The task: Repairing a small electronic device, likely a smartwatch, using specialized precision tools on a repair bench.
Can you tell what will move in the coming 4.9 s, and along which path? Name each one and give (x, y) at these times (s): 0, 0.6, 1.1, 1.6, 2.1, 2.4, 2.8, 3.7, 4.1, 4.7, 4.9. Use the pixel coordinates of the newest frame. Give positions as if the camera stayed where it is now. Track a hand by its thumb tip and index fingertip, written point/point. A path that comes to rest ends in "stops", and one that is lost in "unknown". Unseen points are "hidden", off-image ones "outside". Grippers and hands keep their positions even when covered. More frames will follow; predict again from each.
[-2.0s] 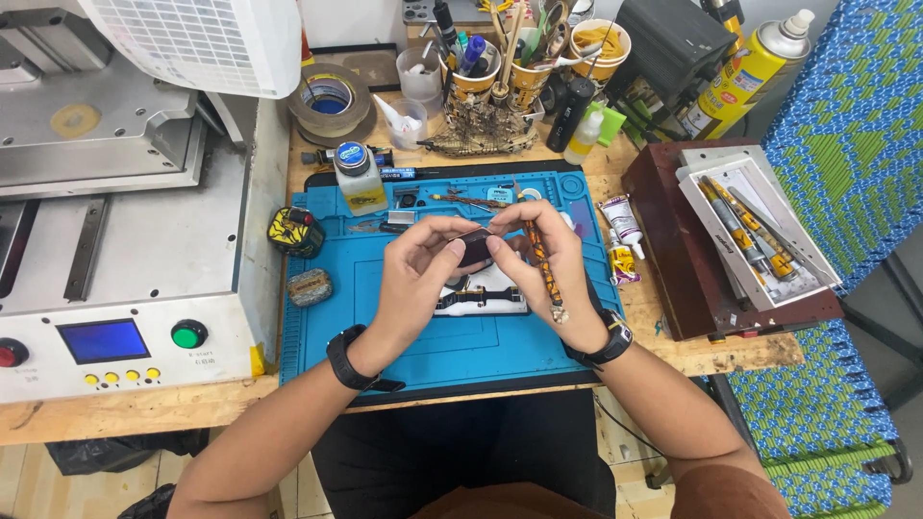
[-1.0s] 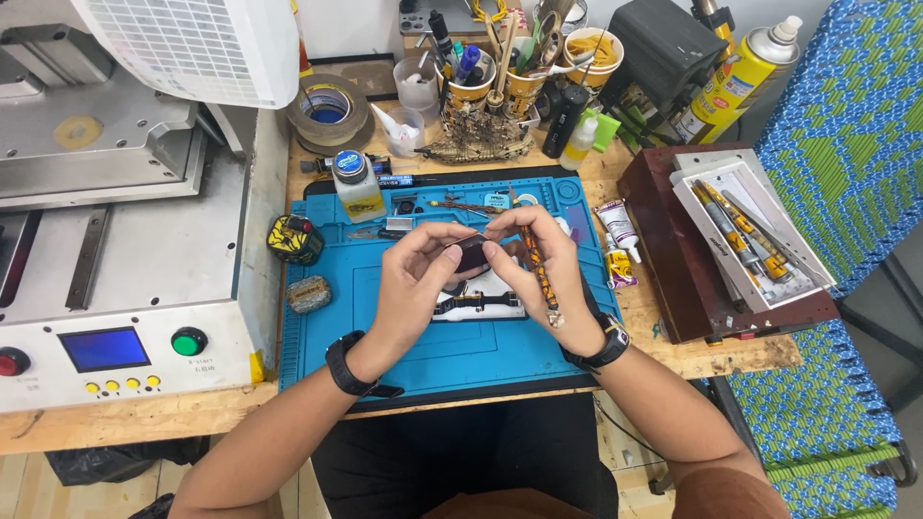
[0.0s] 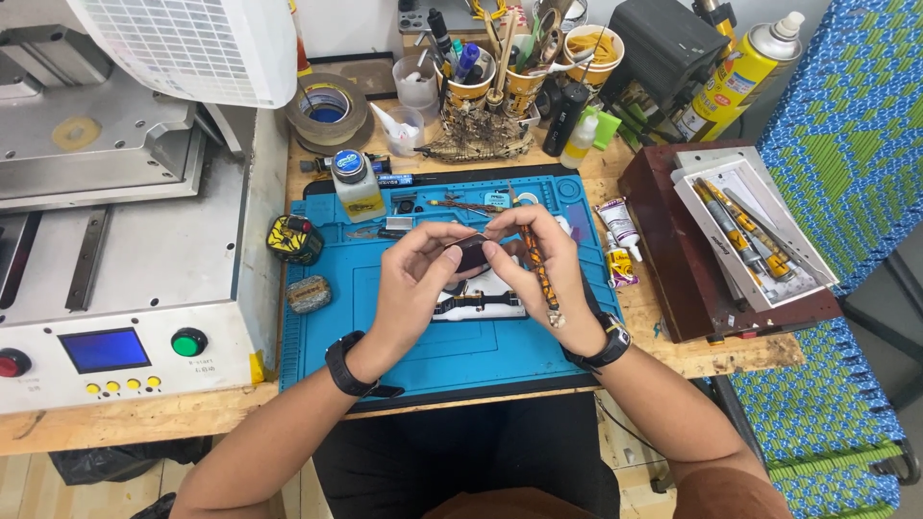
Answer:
small dark smartwatch body: (472, 255) (470, 255) (470, 254) (462, 254) (459, 256) (457, 255) stops
orange patterned precision knife: (539, 268) (539, 269) (538, 270) (534, 269) (532, 275) (531, 275) (531, 280) stops
left hand: (458, 249)/(473, 231) (458, 249)/(472, 231) (457, 249)/(470, 232) (467, 256)/(468, 234) (471, 256)/(468, 240) (469, 251)/(464, 237) (468, 253)/(462, 233) (464, 250)/(455, 231) (459, 247)/(451, 227) (461, 248)/(456, 225) (464, 250)/(462, 226)
right hand: (488, 239)/(494, 226) (488, 239)/(492, 226) (486, 242)/(492, 228) (484, 246)/(490, 233) (481, 251)/(486, 237) (482, 249)/(488, 237) (484, 252)/(490, 240) (484, 251)/(485, 242) (477, 253)/(476, 241) (485, 248)/(483, 241) (485, 250)/(483, 243)

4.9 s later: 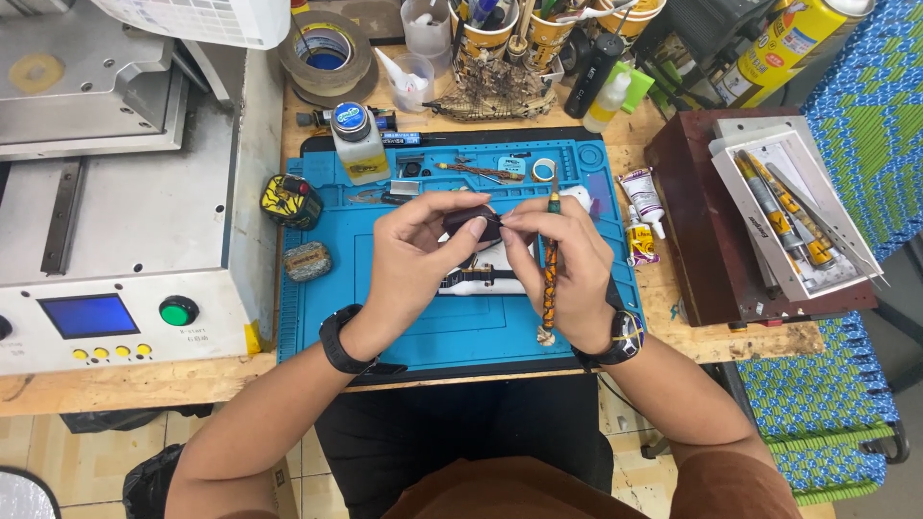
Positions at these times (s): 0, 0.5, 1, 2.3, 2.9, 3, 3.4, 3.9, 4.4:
orange patterned precision knife: (551, 264) (551, 265) (543, 278) (525, 284) (526, 289) (526, 290) (533, 288) (548, 268) (552, 259)
left hand: (483, 224)/(482, 197) (487, 227)/(483, 200) (479, 222)/(476, 199) (465, 211)/(471, 195) (458, 210)/(466, 191) (458, 209)/(466, 190) (474, 219)/(471, 184) (480, 226)/(471, 190) (483, 229)/(475, 196)
right hand: (508, 225)/(507, 218) (509, 227)/(508, 219) (506, 235)/(498, 234) (496, 242)/(479, 244) (492, 249)/(480, 251) (492, 248)/(481, 252) (495, 243)/(488, 243) (500, 235)/(506, 226) (502, 233)/(512, 222)

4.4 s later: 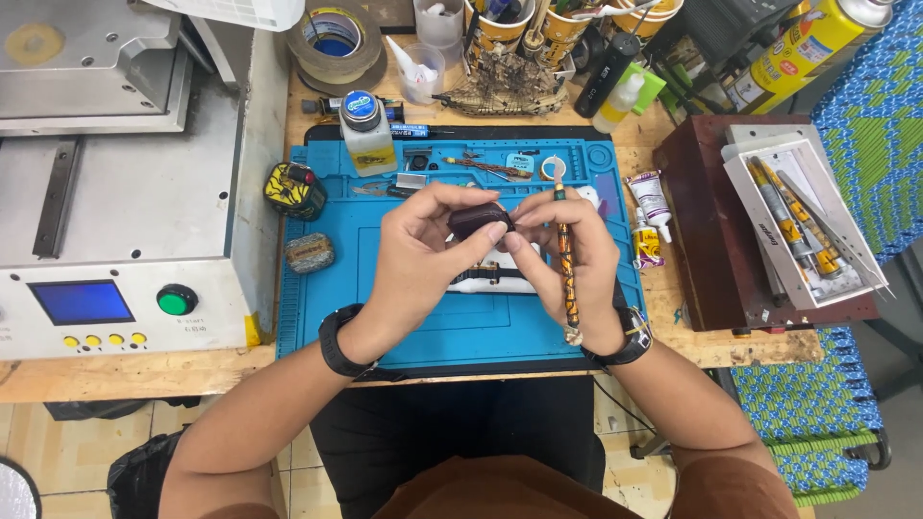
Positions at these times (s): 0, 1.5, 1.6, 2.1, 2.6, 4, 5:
orange patterned precision knife: (567, 259) (690, 343) (679, 338) (632, 323) (641, 322) (624, 245) (617, 247)
right hand: (516, 231)/(527, 220) (644, 303)/(648, 297) (628, 300)/(631, 294) (599, 298)/(599, 286) (607, 298)/(606, 281) (543, 244)/(536, 230) (534, 242)/(527, 232)

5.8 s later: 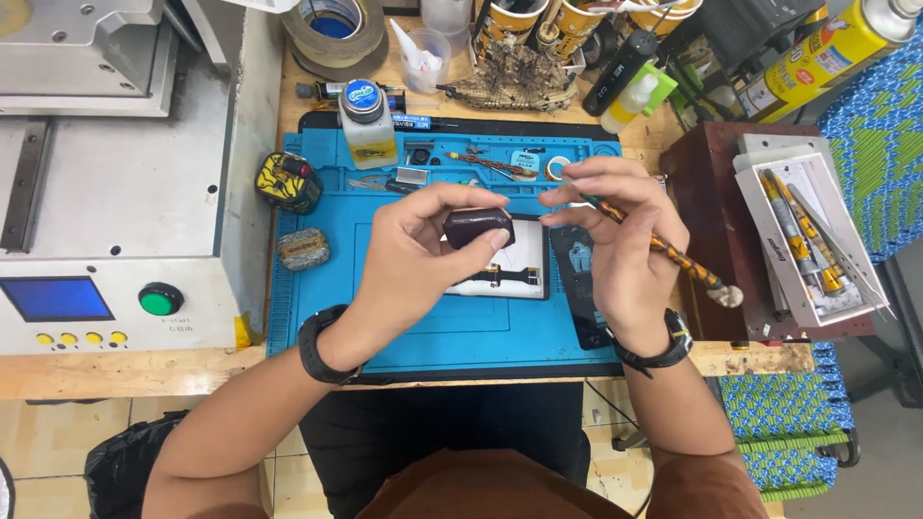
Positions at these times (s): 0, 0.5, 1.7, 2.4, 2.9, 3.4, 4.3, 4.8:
small dark smartwatch body: (477, 228) (468, 204) stops
orange patterned precision knife: (652, 242) (670, 234) (549, 258) (545, 268) stops
left hand: (504, 235)/(501, 203) (493, 212)/(488, 173) stops
right hand: (646, 210)/(580, 192) (664, 175)/(599, 141) (502, 222)/(503, 182) stops

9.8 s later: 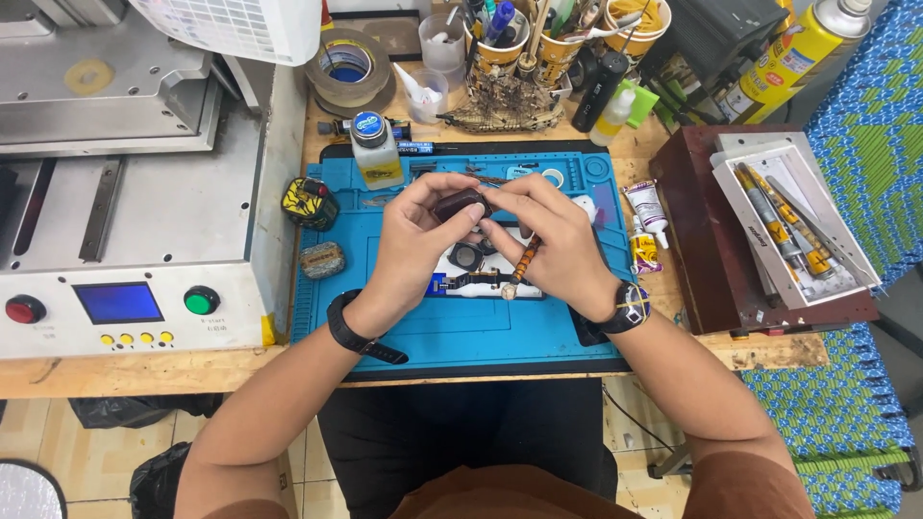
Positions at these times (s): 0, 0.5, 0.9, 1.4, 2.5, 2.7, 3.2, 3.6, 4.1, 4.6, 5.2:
small dark smartwatch body: (461, 206) (471, 209) (475, 208) (473, 209) (466, 212) (465, 212) (465, 212) (466, 212) (470, 210) (486, 224) (486, 223)
orange patterned precision knife: (526, 257) (537, 249) (542, 248) (540, 250) (539, 242) (539, 242) (539, 242) (539, 244) (737, 243) (679, 313) (640, 311)
left hand: (478, 208)/(475, 179) (479, 208)/(475, 179) (480, 211)/(475, 182) (479, 213)/(474, 183) (480, 216)/(469, 189) (480, 217)/(470, 189) (481, 217)/(471, 190) (482, 214)/(471, 188) (482, 215)/(475, 192) (496, 224)/(491, 198) (498, 224)/(491, 200)
right hand: (486, 217)/(480, 187) (496, 208)/(488, 181) (497, 207)/(487, 180) (495, 209)/(485, 180) (490, 211)/(476, 187) (490, 211)/(476, 188) (490, 211)/(477, 187) (490, 213)/(478, 187) (715, 188)/(712, 140) (636, 287)/(630, 278) (606, 293)/(603, 286)

